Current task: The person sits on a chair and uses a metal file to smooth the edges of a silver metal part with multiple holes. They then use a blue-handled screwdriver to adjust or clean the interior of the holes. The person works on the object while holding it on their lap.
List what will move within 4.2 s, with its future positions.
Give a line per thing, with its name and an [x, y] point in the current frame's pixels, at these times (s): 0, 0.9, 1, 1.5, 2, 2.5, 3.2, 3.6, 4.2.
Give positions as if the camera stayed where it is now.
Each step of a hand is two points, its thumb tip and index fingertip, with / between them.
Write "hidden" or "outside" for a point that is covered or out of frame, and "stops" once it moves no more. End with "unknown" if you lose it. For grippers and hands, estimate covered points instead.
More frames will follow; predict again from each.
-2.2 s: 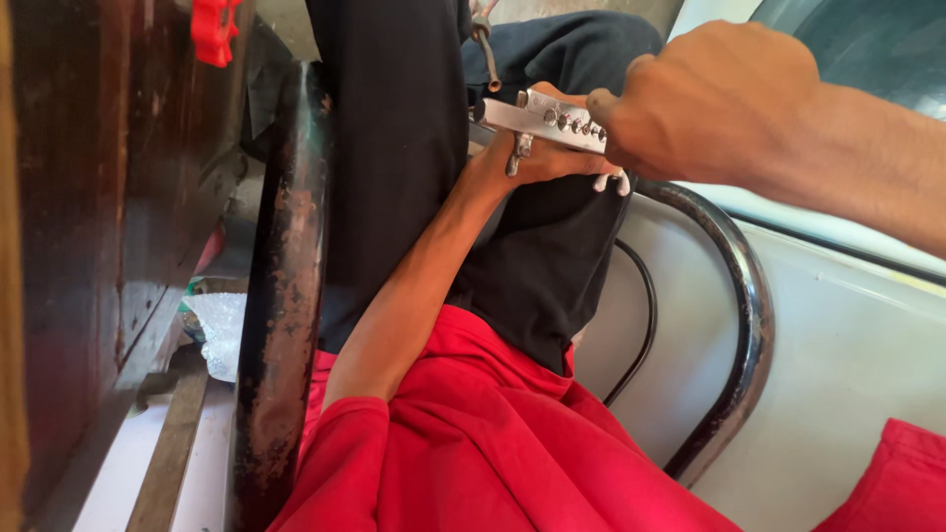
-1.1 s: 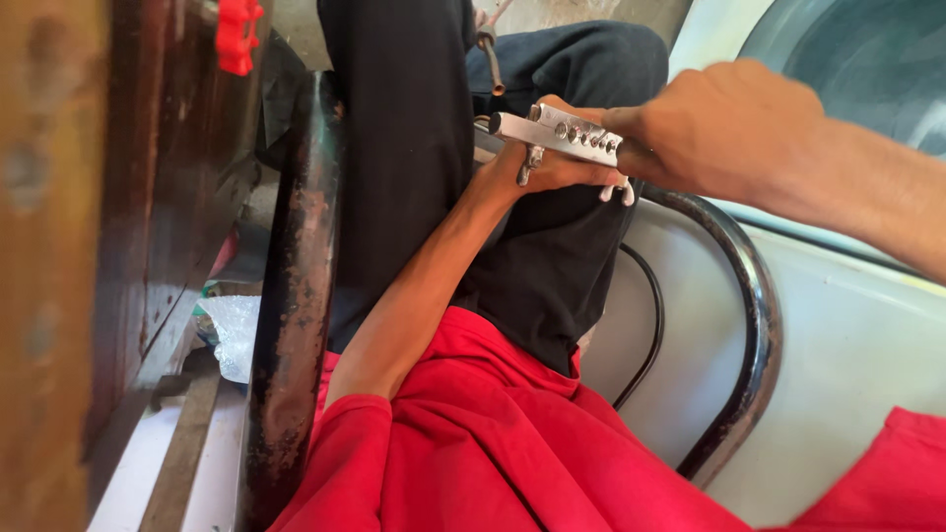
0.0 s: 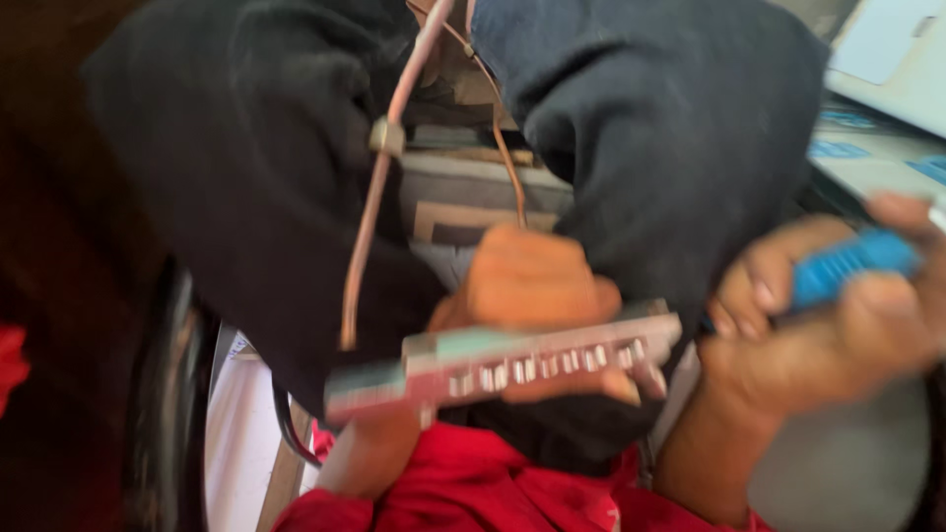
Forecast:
blue-handled deburring tool: [854, 266] [820, 324] [799, 354] [736, 407] [768, 367] [779, 385] [807, 358] [799, 421] [790, 358]
copper tube with flare nut: [383, 163] [359, 178] [357, 182] [354, 169] [361, 162] [364, 153] [361, 148] [364, 147] [344, 149]
left hand: [636, 395]/[609, 314] [649, 414]/[628, 325] [648, 415]/[628, 326] [633, 384]/[618, 319] [641, 396]/[620, 315] [638, 391]/[619, 313] [642, 380]/[619, 306] [641, 391]/[609, 311] [629, 386]/[607, 304]
right hand: [877, 279]/[845, 223] [854, 367]/[861, 276] [815, 387]/[841, 309] [698, 417]/[666, 395] [696, 404]/[652, 371] [686, 425]/[654, 384] [740, 394]/[658, 377] [725, 405]/[650, 378] [726, 420]/[665, 383]

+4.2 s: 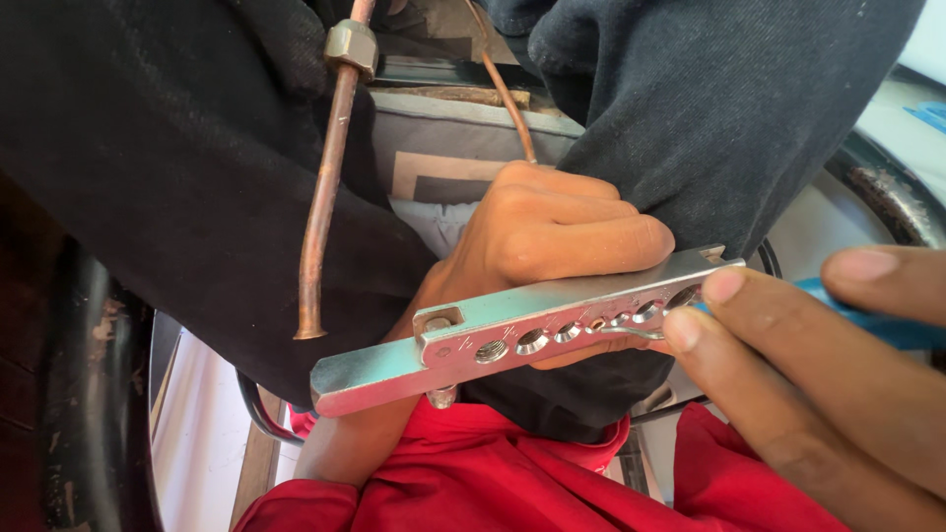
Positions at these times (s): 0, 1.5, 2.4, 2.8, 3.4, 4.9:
silver flaring bar with holes: [535, 332] [529, 256] [577, 217] [570, 208] [586, 215] [578, 224]
blue-handled deburring tool: [843, 307] [783, 395] [723, 287] [672, 276] [711, 232] hidden
copper tube with flare nut: [344, 92] [303, 135] [428, 89] [430, 84] [447, 86] [450, 108]
left hand: [676, 350]/[647, 262] [682, 351]/[645, 262] [689, 331]/[625, 248] [680, 315]/[628, 245] [687, 328]/[626, 246] [694, 354]/[669, 279]
right hand: [772, 382]/[706, 347] [738, 372]/[752, 312] [817, 351]/[772, 270] [802, 321]/[720, 252] [834, 324]/[718, 242] [804, 351]/[691, 270]

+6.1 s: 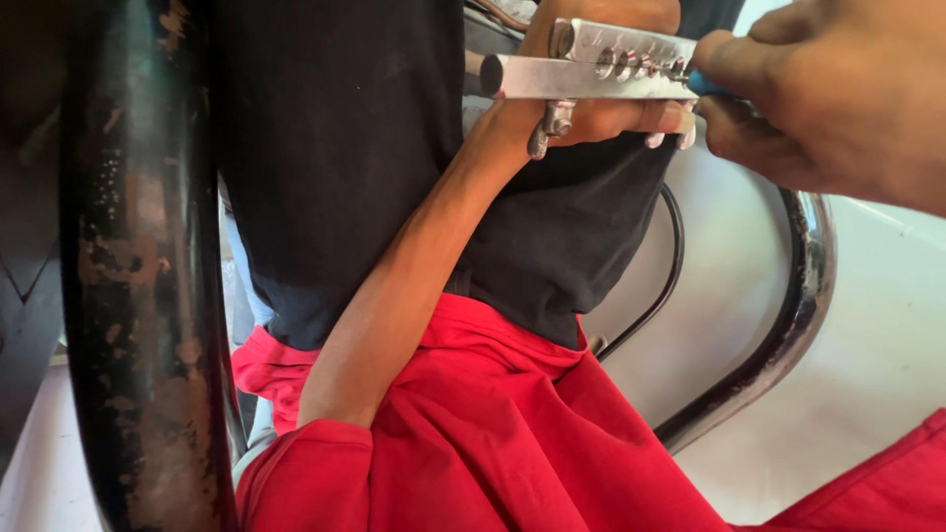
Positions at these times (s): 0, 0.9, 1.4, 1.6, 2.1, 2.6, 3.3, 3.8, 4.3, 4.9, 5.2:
silver flaring bar with holes: [594, 66] [583, 59] [607, 40] [601, 30] [590, 53] [589, 51] [584, 46] [591, 82] [565, 91] [566, 127] [590, 122]
blue-handled deburring tool: [705, 83] [690, 75] [736, 37] [730, 29] [705, 77] hidden hidden [644, 81] [698, 52] [638, 247] [658, 242]
copper tube with flare nut: [500, 15] [498, 18] hidden hidden hidden [510, 7] [513, 1] outside outside outside outside
left hand: [686, 123]/[641, 69] [689, 111]/[654, 97] [701, 113]/[680, 94] [690, 101]/[671, 78] [694, 103]/[656, 60] [686, 106]/[655, 94] [672, 89]/[657, 61] [677, 101]/[641, 54] [656, 115]/[630, 76] [629, 121]/[608, 89] [649, 101]/[617, 92]
right hand: [716, 117]/[722, 72] [697, 111]/[724, 110] [707, 74]/[699, 45] [705, 82]/[697, 41] [692, 112]/[696, 71] [697, 108]/[722, 76] [682, 90]/[691, 40] [677, 143]/[681, 77] [719, 117]/[714, 70] [650, 229]/[631, 217] [669, 247]/[645, 235]

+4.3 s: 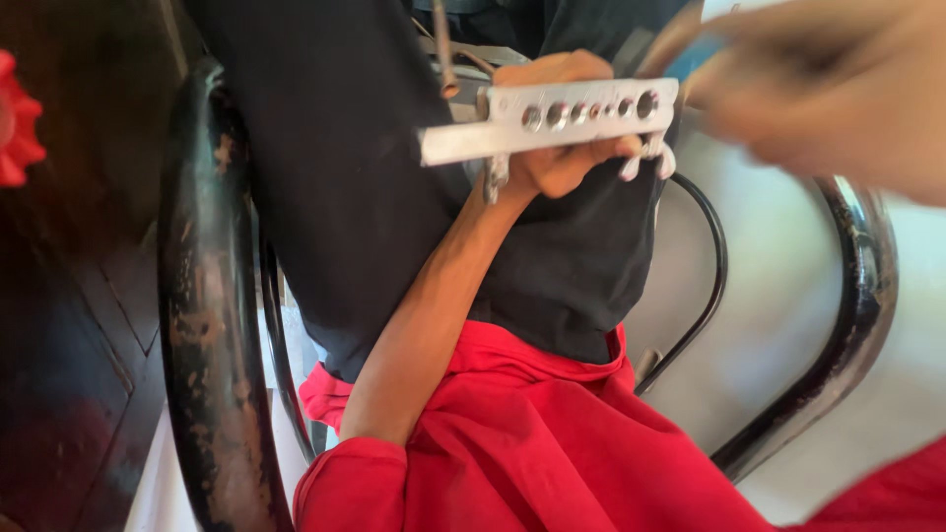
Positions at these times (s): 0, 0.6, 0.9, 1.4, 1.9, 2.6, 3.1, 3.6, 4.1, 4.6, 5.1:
silver flaring bar with holes: [553, 120] [555, 158] [575, 153] [562, 160] [573, 158] [567, 157] stops
blue-handled deburring tool: [692, 59] [663, 250] [688, 241] [692, 249] [688, 225] [674, 196] [685, 182] [692, 176] [693, 239] [699, 175] [701, 176]
copper tube with flare nut: [443, 52] [438, 24] [435, 42] [431, 37] [430, 33] [420, 33] stops
left hand: [647, 135]/[620, 95] [621, 143]/[600, 108] [640, 120]/[611, 109] [632, 137]/[604, 111] [639, 137]/[615, 99] [625, 127]/[608, 98] [625, 125]/[602, 94] [625, 120]/[601, 85] [623, 118]/[601, 84] [631, 117]/[605, 87] [631, 117]/[606, 87]
right hand: [718, 127]/[715, 72] [676, 230]/[656, 217] [699, 245]/[674, 234] [672, 251]/[706, 222] [654, 240]/[677, 204] [633, 221]/[635, 190] [631, 211]/[645, 176] [633, 200]/[641, 170] [659, 240]/[663, 230] [646, 206]/[651, 170] [648, 206]/[641, 169]

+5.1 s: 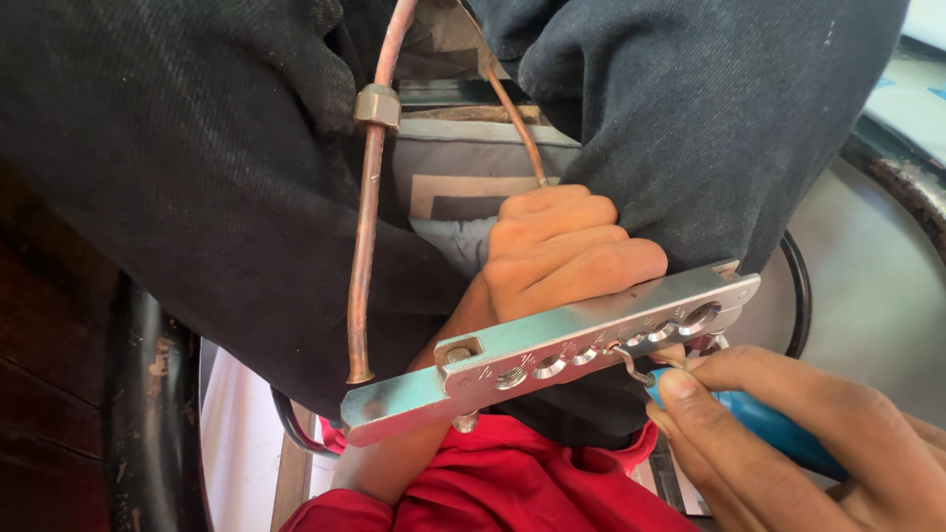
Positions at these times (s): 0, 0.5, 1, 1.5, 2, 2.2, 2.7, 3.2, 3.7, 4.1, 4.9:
silver flaring bar with holes: [556, 353] [558, 349] [558, 345] [568, 340] [563, 336] [554, 341] [554, 335] stops
blue-handled deburring tool: [751, 417] [788, 416] [747, 402] [779, 386] [745, 391] [779, 383] [759, 370] [737, 379] [744, 378] [745, 377] [754, 380]
copper tube with flare nut: [375, 142] [384, 139] [381, 141] [396, 137] [390, 128] [376, 136] [374, 131] [374, 126] [378, 124] stops
left hand: [668, 336]/[650, 264] [686, 327]/[657, 257] [675, 318]/[650, 257] [674, 326]/[651, 258] [689, 316]/[661, 249] [687, 327]/[657, 248] [685, 312]/[657, 240] [680, 309]/[650, 242] [681, 301]/[656, 240] [687, 301]/[660, 241] [687, 310]/[656, 247]
right hand: [669, 401]/[668, 379] [702, 429]/[706, 411] [692, 409]/[674, 379] [714, 407]/[705, 373] [691, 398]/[702, 375] [699, 392]/[712, 365] [698, 385]/[699, 358] [695, 404]/[681, 370] [689, 386]/[688, 362] [688, 386]/[687, 360] [691, 379]/[700, 358]

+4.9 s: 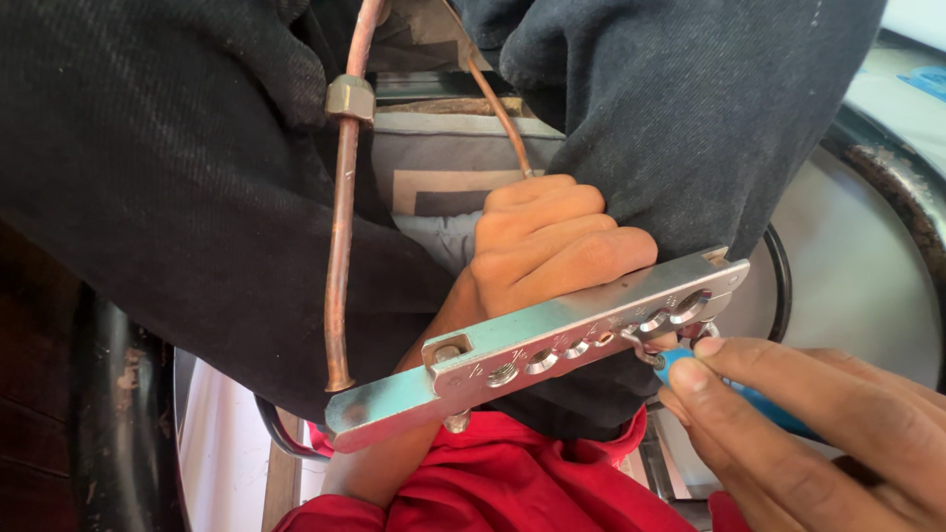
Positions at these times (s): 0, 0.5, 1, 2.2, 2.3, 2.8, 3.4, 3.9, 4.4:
silver flaring bar with holes: [541, 349] [539, 349] [538, 344] [523, 319] [520, 314] [516, 282] [522, 283] [527, 290] [521, 292]
blue-handled deburring tool: [742, 393] [735, 387] [731, 384] [600, 466] [627, 436] [591, 404] [562, 393] [645, 419] [779, 290]
copper tube with flare nut: [349, 136] [346, 139] [345, 134] [317, 138] [313, 132] [305, 117] [303, 109] stops
left hand: [672, 324]/[639, 260] [667, 316]/[636, 256] [665, 313]/[635, 248] [670, 336]/[625, 261] [669, 333]/[626, 250] [672, 306]/[625, 212] [686, 307]/[633, 215] [675, 312]/[631, 236] [672, 301]/[632, 220]
right hand: [679, 391]/[687, 372] [670, 393]/[672, 371] [664, 393]/[668, 370] [590, 479]/[589, 412] [578, 451]/[607, 367] [531, 376]/[578, 291] [539, 386]/[549, 325] [606, 440]/[624, 355] [654, 287]/[679, 239]

